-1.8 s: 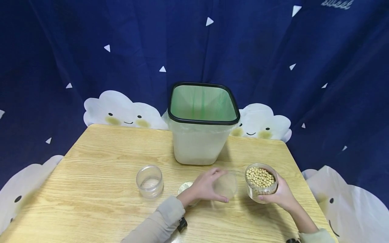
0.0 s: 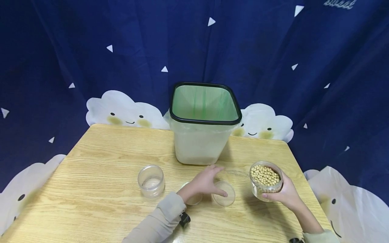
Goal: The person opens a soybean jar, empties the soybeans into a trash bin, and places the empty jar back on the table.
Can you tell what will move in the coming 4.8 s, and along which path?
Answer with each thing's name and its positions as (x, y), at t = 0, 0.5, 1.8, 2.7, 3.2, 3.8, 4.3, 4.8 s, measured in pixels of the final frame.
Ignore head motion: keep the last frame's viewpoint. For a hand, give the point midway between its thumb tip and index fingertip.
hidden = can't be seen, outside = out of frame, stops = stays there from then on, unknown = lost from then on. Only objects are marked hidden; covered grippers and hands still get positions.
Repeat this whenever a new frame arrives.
clear plastic soybean jar: (266, 181) (266, 181) (267, 179) (269, 176) (274, 155) (278, 123) (265, 103) (247, 90)
left hand: (228, 180) (227, 170) (209, 119) (182, 107) stops
right hand: (265, 179) (265, 179) (267, 178) (269, 175) (273, 155) (275, 123) (263, 103) (248, 90)

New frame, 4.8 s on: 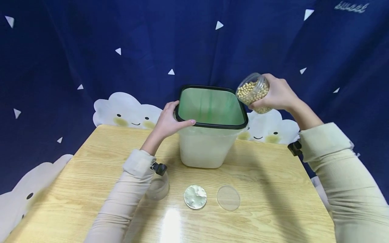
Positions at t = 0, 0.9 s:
clear plastic soybean jar: (255, 93) (246, 82)
right hand: (256, 93) (249, 84)

